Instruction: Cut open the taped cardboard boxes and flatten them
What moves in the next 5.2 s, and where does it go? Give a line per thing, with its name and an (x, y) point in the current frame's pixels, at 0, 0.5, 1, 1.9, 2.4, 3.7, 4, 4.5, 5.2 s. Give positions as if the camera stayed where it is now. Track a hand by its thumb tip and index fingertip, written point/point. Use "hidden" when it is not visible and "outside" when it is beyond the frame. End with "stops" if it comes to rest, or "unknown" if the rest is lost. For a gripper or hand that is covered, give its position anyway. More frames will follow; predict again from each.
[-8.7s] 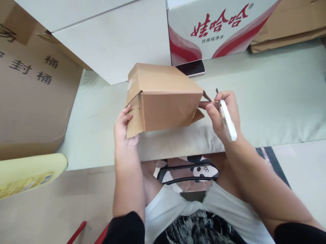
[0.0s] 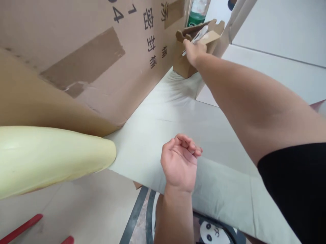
small brown cardboard box with tabbed flaps: (194, 53) (217, 126) outside outside outside outside outside outside outside
white utility knife: (197, 38) outside hidden outside outside outside outside outside outside
left hand: (175, 138)/(186, 144) (139, 185)/(151, 184) unknown
right hand: (185, 40)/(184, 47) (277, 140)/(240, 143) unknown

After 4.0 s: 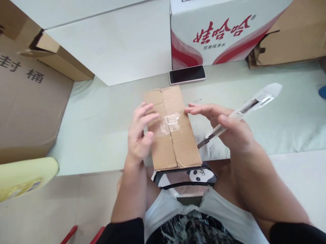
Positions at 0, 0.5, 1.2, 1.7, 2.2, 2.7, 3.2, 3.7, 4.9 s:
small brown cardboard box with tabbed flaps: (172, 129) (182, 128) (180, 128) (179, 128) (179, 127) (180, 127) (179, 127) (169, 118) (169, 105)
white utility knife: (242, 113) (239, 132) (229, 133) (226, 132) (232, 131) (235, 131) (236, 131) (236, 139) (221, 127)
left hand: (153, 131)/(157, 115) (173, 134)/(176, 119) (171, 134)/(177, 121) (171, 134)/(177, 121) (170, 134)/(177, 121) (170, 133)/(177, 121) (170, 134)/(176, 121) (154, 125)/(158, 113) (168, 129)/(164, 109)
right hand: (217, 116)/(194, 114) (196, 123)/(194, 119) (189, 122)/(187, 117) (187, 123)/(184, 119) (190, 123)/(186, 123) (195, 126)/(189, 129) (199, 132)/(198, 141) (195, 130)/(195, 121) (207, 108)/(204, 104)

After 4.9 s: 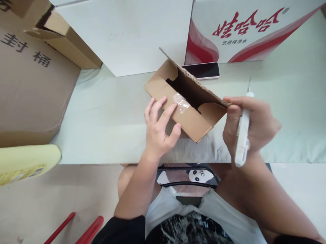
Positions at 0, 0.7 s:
small brown cardboard box with tabbed flaps: (184, 100) (189, 112)
white utility knife: (243, 129) (256, 130)
left hand: (180, 125)/(177, 105) (159, 125)/(157, 102)
right hand: (229, 106)/(225, 102) (238, 110)/(237, 107)

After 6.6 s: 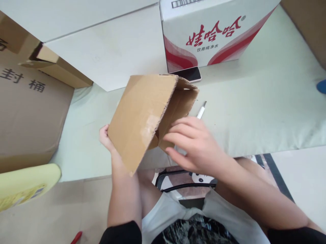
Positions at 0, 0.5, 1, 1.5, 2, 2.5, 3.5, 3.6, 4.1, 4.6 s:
small brown cardboard box with tabbed flaps: hidden (159, 125) (158, 117) (155, 119) (155, 117) (154, 119) (157, 117) stops
right hand: (168, 147)/(163, 144) (162, 146)/(160, 149) (182, 137)/(190, 146) (184, 123)/(183, 105) (182, 128)/(180, 110) (212, 100)/(195, 82) (201, 107)/(193, 93) (200, 107)/(192, 93) (203, 107)/(197, 95) (201, 114)/(205, 113)

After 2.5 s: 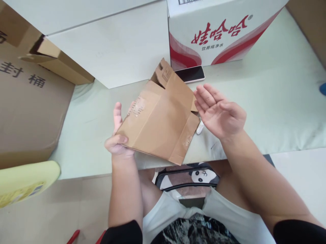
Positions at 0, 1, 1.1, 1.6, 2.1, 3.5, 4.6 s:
left hand: (128, 140)/(120, 104) (129, 136)/(122, 104) (129, 136)/(122, 104) (128, 135)/(123, 104) stops
right hand: (218, 99)/(200, 81) (207, 105)/(198, 91) (206, 105)/(197, 91) (210, 105)/(202, 93) (208, 112)/(211, 112) (214, 98)/(207, 103) (193, 176)/(189, 183)

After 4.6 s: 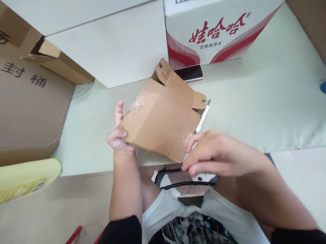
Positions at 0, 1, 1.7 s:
small brown cardboard box with tabbed flaps: (160, 114) (160, 115) (157, 104)
left hand: (127, 132)/(120, 104) (127, 129)/(121, 104) (115, 126)/(118, 107)
right hand: (185, 173)/(182, 180) (188, 142)/(181, 149) (190, 109)/(194, 101)

